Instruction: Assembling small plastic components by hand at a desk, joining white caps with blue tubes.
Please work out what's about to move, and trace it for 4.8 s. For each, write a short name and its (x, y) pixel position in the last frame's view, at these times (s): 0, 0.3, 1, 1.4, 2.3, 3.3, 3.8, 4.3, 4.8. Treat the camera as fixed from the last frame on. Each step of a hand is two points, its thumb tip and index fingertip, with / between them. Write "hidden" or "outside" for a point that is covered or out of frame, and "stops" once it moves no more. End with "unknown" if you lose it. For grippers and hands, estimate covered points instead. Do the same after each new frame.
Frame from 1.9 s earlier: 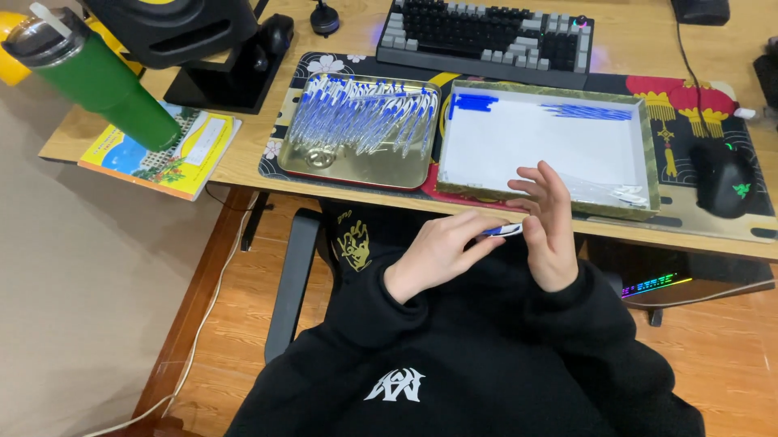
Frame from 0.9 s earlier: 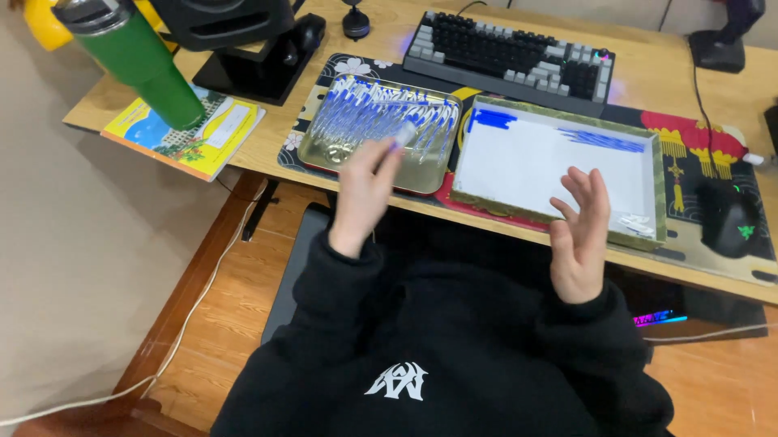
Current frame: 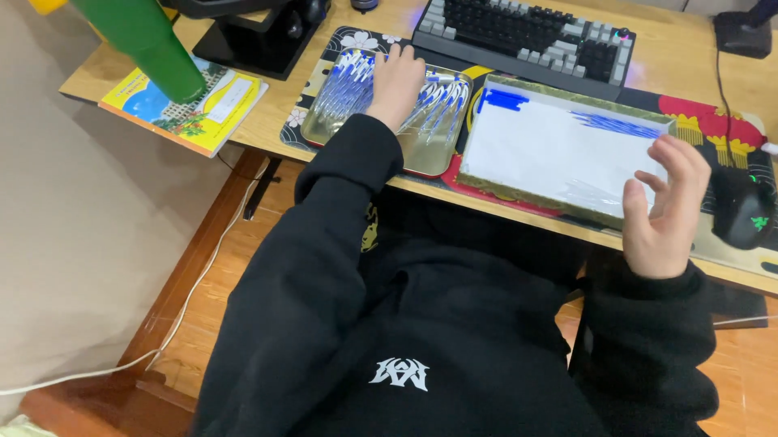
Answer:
clear pen barrel with white clip: hidden hidden (608, 197) (534, 168) (484, 174) (469, 157) (468, 160) (468, 153) (460, 149)
small blue plastic pen plunger: hidden hidden hidden hidden hidden (486, 176) (471, 172) (522, 101) hidden
left hand: (420, 83)/(419, 68) (399, 94)/(389, 90) (427, 120)/(425, 103) (519, 165)/(536, 132) (474, 179)/(490, 172) (463, 168)/(476, 162) (463, 167)/(476, 162) (462, 165)/(473, 158) (455, 161)/(467, 157)
right hand: (634, 178)/(653, 144) (678, 162)/(673, 147) (608, 194)/(607, 186) (542, 169)/(534, 163) (464, 175)/(464, 166) (477, 163)/(469, 155) (479, 175)/(481, 174) (519, 100)/(524, 99) (496, 108)/(505, 104)

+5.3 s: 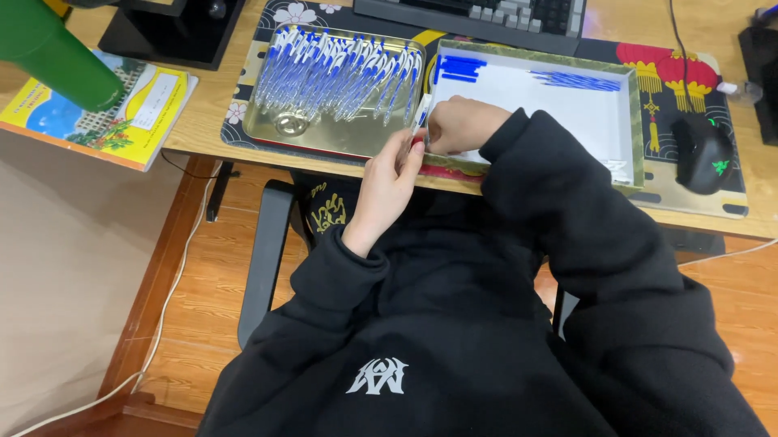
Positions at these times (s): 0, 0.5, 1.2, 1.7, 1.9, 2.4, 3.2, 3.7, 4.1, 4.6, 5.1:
clear pen barrel with white clip: (417, 126) (417, 131) (437, 149) (438, 148) (438, 145) (430, 149) (430, 153) (434, 161) (427, 155) (416, 150) (411, 145)
thin blue ink refill: hidden hidden hidden hidden hidden (558, 76) (584, 90) (528, 125) (449, 146) (413, 151) (410, 148)
left hand: (423, 145)/(427, 132) (421, 145)/(426, 137) (435, 157)/(442, 147) (433, 157)/(442, 140) (432, 156)/(441, 138) (431, 157)/(437, 140) (436, 161)/(437, 148) (440, 168)/(441, 153) (434, 162)/(434, 146) (424, 154)/(423, 141) (419, 149)/(414, 141)
right hand: (429, 147)/(435, 143) (436, 150)/(441, 144) (466, 120)/(472, 105) (458, 125)/(467, 115) (460, 127)/(465, 120) (545, 71)/(549, 76) (586, 77)/(575, 80) (510, 130)/(503, 126) (460, 146)/(453, 116) (561, 159)/(562, 156) (468, 79)/(468, 78)

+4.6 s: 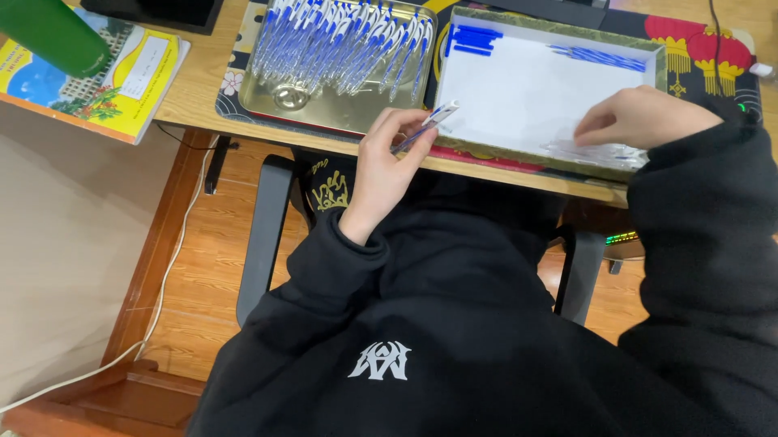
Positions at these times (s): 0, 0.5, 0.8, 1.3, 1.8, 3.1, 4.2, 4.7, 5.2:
clear pen barrel with white clip: (423, 129) (418, 123) (394, 110) (408, 118) (438, 142) (448, 163) (461, 175) (474, 188) (465, 189)
small blue plastic pen plunger: hidden hidden (460, 47) (462, 46) (486, 100) (477, 150) (494, 161) (507, 181) (500, 179)
left hand: (432, 133)/(431, 120) (427, 128)/(421, 119) (399, 114)/(400, 110) (415, 120)/(412, 119) (440, 150)/(455, 114) (469, 162)/(468, 152) (483, 173)/(482, 169) (496, 190)/(495, 177) (492, 188)/(491, 174)
right hand: (577, 142)/(578, 139) (482, 50)/(482, 49) (459, 48)/(458, 46) (466, 52)/(468, 49) (485, 94)/(486, 68) (478, 153)/(478, 136) (715, 103)/(739, 101) (512, 191)/(507, 173) (500, 178)/(497, 174)

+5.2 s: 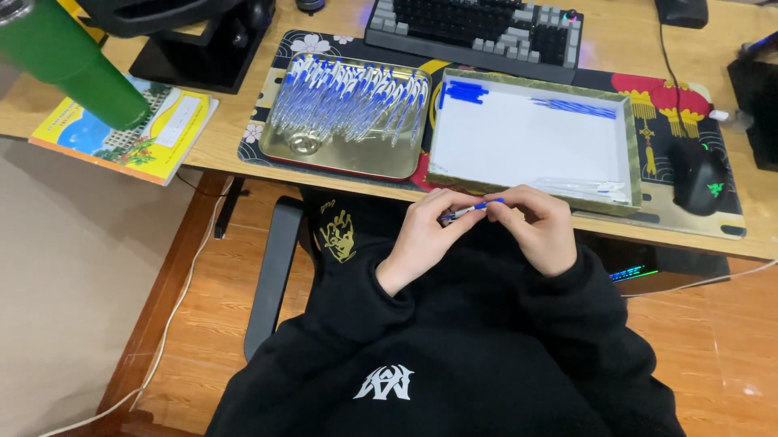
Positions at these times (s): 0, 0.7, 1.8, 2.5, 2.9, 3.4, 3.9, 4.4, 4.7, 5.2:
clear pen barrel with white clip: (459, 214) (483, 226) (484, 225) (314, 73) (334, 73) hidden hidden hidden hidden hidden
small blue plastic pen plunger: (490, 204) hidden (505, 219) (322, 46) hidden hidden hidden hidden hidden hidden
clear pen barrel with white clip: hidden hidden hidden hidden hidden hidden hidden (578, 187) (589, 186) (505, 147)
left hand: (483, 212)/(481, 199) (489, 232)/(498, 222) (495, 232)/(503, 213) (321, 48)/(322, 58) (348, 61)/(337, 65) (368, 59)/(367, 60) (376, 71)/(377, 71) (463, 160)/(464, 150) (467, 162)/(471, 150) (502, 168)/(514, 131)
right hand: (490, 203)/(487, 200) (485, 244)/(496, 162) (531, 240)/(546, 158) (538, 191)/(556, 151) (550, 160)/(548, 142) (571, 123)/(575, 102) (570, 115)/(578, 102) (566, 185)/(570, 179) (574, 182)/(574, 184) (527, 131)/(523, 119)

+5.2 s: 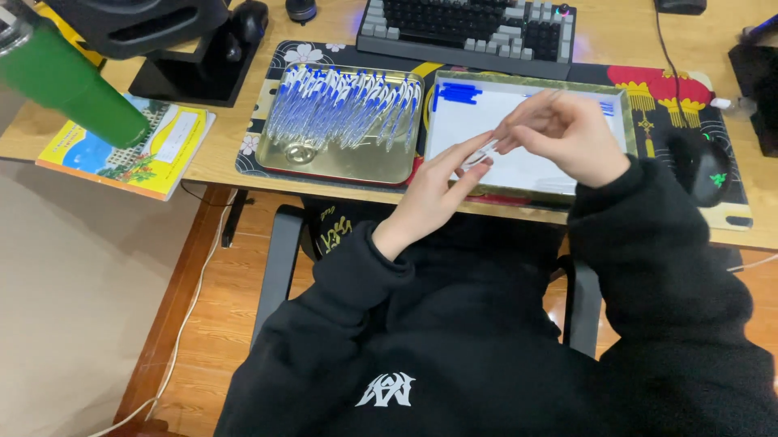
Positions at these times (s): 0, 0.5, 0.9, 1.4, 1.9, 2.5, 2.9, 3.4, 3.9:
clear pen barrel with white clip: (491, 148) (375, 132) (378, 134) (383, 141) (388, 146) (386, 144) (393, 148) (393, 151) (413, 185)
tiny metal pen spring: hidden hidden hidden hidden hidden hidden hidden (434, 169) (454, 142)
left hand: (488, 170)/(498, 133) (377, 155)/(373, 135) (381, 157)/(376, 138) (388, 163)/(384, 145) (388, 170)/(387, 152) (387, 169)/(385, 151) (395, 173)/(392, 154) (394, 173)/(395, 157) (420, 198)/(421, 166)
right hand: (513, 131)/(508, 119) (445, 179)/(440, 171) (440, 176)/(441, 171) (433, 176)/(429, 174) (459, 114)/(464, 93) (458, 100)/(466, 90) (431, 173)/(434, 169) (434, 172)/(437, 170) (461, 146)/(449, 141)

